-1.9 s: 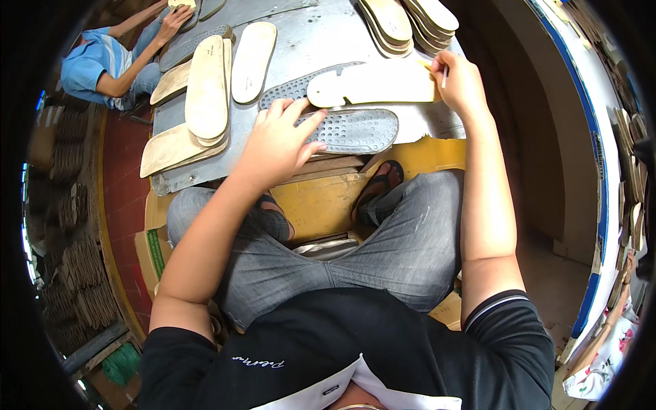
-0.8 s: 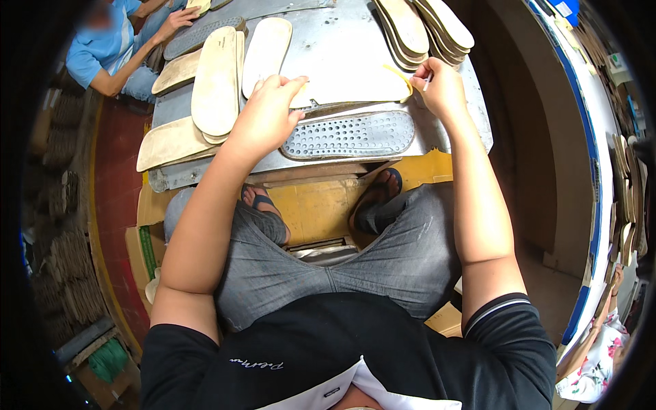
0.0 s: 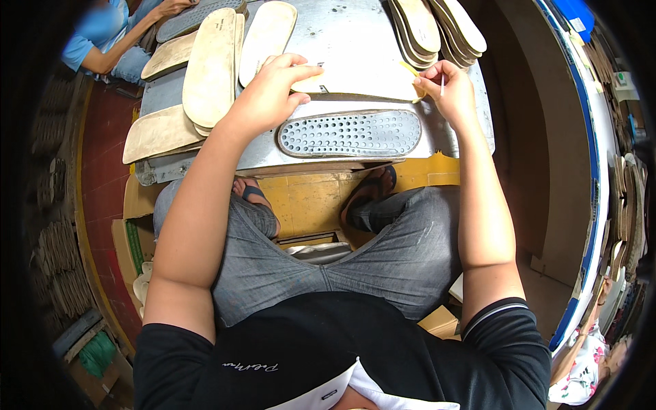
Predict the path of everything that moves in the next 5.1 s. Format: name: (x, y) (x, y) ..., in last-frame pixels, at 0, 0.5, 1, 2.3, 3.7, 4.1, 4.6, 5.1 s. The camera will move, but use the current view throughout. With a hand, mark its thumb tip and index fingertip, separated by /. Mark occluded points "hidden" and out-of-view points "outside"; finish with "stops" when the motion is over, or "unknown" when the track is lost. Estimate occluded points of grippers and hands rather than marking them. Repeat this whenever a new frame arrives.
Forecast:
yellow notched sole template: (357, 78) (365, 88) (358, 88) (363, 87) (352, 91) stops
thin white pen: (443, 85) (447, 94) (438, 91) (439, 79) (333, 68) stops
left hand: (304, 97)/(321, 68) (319, 106)/(328, 79) (323, 105)/(325, 81) (324, 103)/(324, 86) (317, 106)/(323, 86) stops
right hand: (417, 80)/(427, 79) (422, 96)/(433, 91) (418, 92)/(428, 86) (424, 76)/(436, 65) (332, 56)/(335, 63) (333, 55)/(335, 58) stops

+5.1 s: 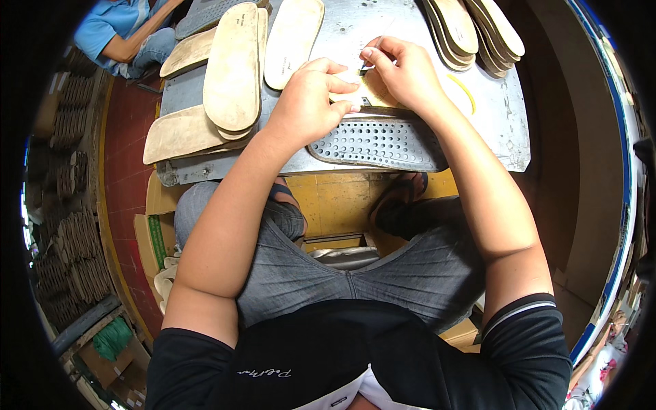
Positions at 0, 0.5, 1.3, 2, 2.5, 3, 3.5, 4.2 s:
yellow notched sole template: (385, 92) (396, 88) (395, 88) (395, 87) (401, 90) (410, 72) (395, 131) (396, 111)
thin white pen: (366, 66) (375, 82) (371, 82) (370, 78) (440, 78) (496, 85) (480, 142) (464, 111)
left hand: (349, 105)/(354, 86) (350, 106)/(352, 86) (350, 105)/(352, 85) (350, 104)/(352, 85) (354, 105)/(354, 85) (349, 82)/(355, 46) (332, 139)/(344, 99) (333, 153)/(349, 94)
right hand: (363, 51)/(364, 52) (368, 92)/(368, 92) (364, 91)/(363, 91) (363, 89)/(362, 87) (457, 58)/(453, 51) (482, 84)/(493, 82) (474, 141)/(472, 133) (449, 101)/(459, 97)

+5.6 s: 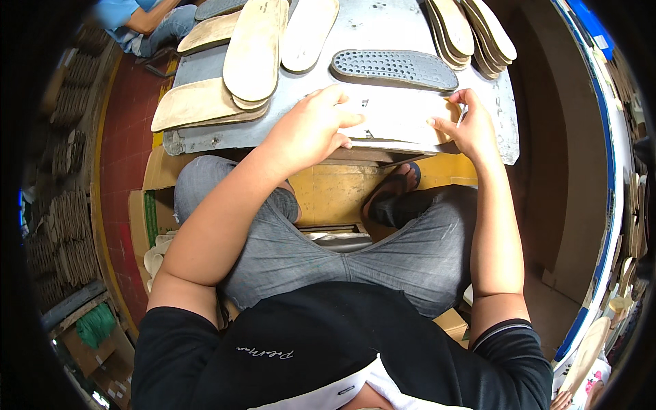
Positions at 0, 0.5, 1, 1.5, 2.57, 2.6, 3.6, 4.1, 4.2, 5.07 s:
thin white pen: (462, 114) (463, 113) (464, 112) (388, 83) (383, 69) (383, 67) (382, 65) (386, 65) (388, 73) (379, 104)
right hand: (431, 122)/(453, 103) (431, 118)/(456, 100) (430, 118)/(459, 96) (383, 66)/(374, 75) (367, 87)/(366, 87) (367, 88)/(366, 88) (366, 82)/(366, 81) (368, 85)/(371, 86) (372, 96)/(376, 101) (369, 122)/(372, 122)

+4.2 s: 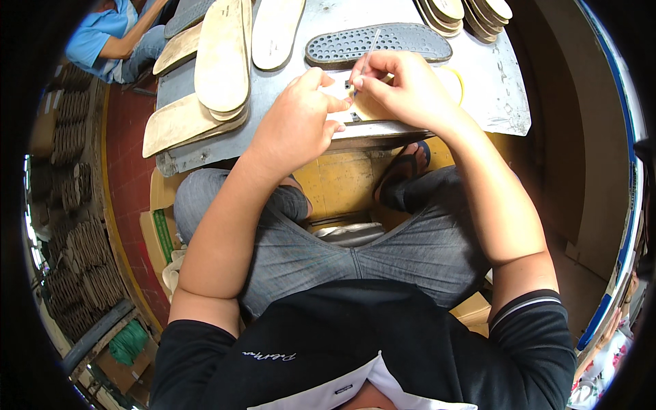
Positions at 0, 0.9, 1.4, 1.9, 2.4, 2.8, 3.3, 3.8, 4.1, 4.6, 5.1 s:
yellow notched sole template: (377, 104) (383, 102) (383, 101) (385, 99) (381, 100) (378, 99) (494, 79) (508, 101) stops
thin white pen: (370, 51) (365, 88) (365, 90) (362, 89) (387, 56) (405, 95) (506, 80) (413, 35) (407, 44) (395, 64) hidden
beige sole with gray perforated underside: (378, 41) (378, 41) (378, 41) (378, 41) (378, 41) (378, 41) (378, 41) (367, 43) (359, 43) (360, 146) (244, 248)
beige sole with gray perforated underside: hidden hidden hidden hidden hidden hidden (389, 99) (350, 115) (267, 54) (319, 49) (145, 214)
left hand: (337, 125)/(347, 105) (337, 124)/(348, 106) (338, 124)/(345, 106) (339, 125)/(346, 106) (337, 123)/(343, 99) (328, 117)/(342, 74) (366, 136)/(369, 73) (334, 140)/(344, 96) (222, 66)/(262, 39) (334, 48)/(327, 36) (162, 166)/(164, 144)
right hand: (356, 80)/(363, 84) (357, 109)/(361, 109) (360, 110)/(360, 110) (357, 107)/(359, 108) (380, 67)/(369, 65) (401, 116)/(392, 71) (490, 88)/(509, 79) (387, 54)/(405, 30) (382, 59)/(401, 39) (367, 62)/(381, 48) (408, 34)/(397, 1)

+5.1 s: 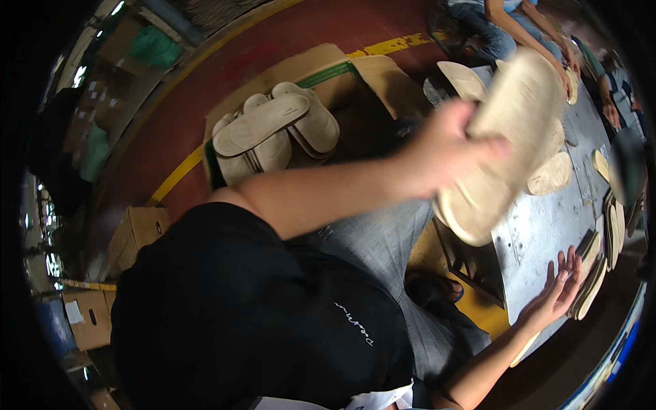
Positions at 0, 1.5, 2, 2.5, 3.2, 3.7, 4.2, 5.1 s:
thin white pen: hidden (553, 278) (547, 278) (559, 279) (552, 283) (562, 286) (588, 282) hidden
beige sole with gray perforated underside: (499, 143) (255, 98) stops
left hand: (511, 146)/(503, 128) (229, 108)/(239, 88) unknown
right hand: (566, 272)/(577, 255) (546, 258)/(563, 255) (545, 260)/(561, 261) (546, 266)/(559, 268) (546, 273)/(560, 275) (558, 275)/(569, 279) (583, 283)/(578, 286) (551, 261)/(558, 278)

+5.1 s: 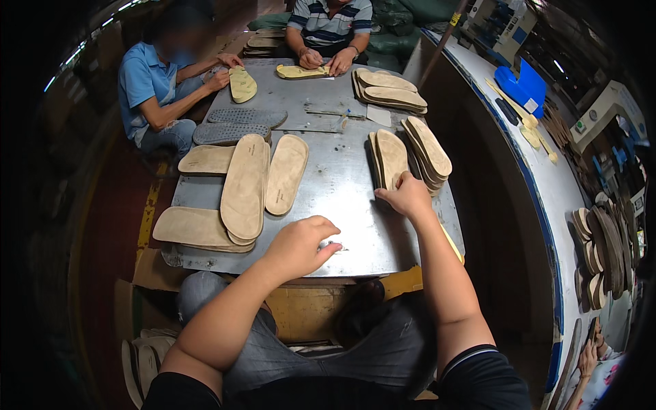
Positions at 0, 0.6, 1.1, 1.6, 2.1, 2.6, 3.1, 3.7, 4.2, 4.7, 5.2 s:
yellow notched sole template: (451, 244) (451, 244) (451, 244) (451, 244) (434, 232) (436, 235) (358, 237) (350, 230) (352, 240) stops
beige sole with gray perforated underside: (392, 160) (404, 161) (322, 201) (339, 224) (331, 241) (331, 240) (346, 244) (353, 251) stops
left hand: (336, 249)/(335, 234) (337, 244)/(334, 229) (343, 225)/(321, 190) (332, 259)/(335, 211) (318, 273)/(335, 227) (307, 265)/(317, 219) (298, 260)/(302, 207) (291, 229)/(299, 220) (280, 242)/(302, 229) (295, 257)/(312, 233) (301, 259)/(318, 238)
right hand: (376, 194)/(401, 185) (405, 177)/(423, 178) (359, 232)/(370, 224) (386, 206)/(399, 195) (432, 242)/(456, 230) (447, 245)/(453, 240) (375, 229)/(372, 224) (372, 220)/(375, 216) (383, 229)/(392, 223) (388, 243)/(396, 235) (389, 246)/(396, 236)

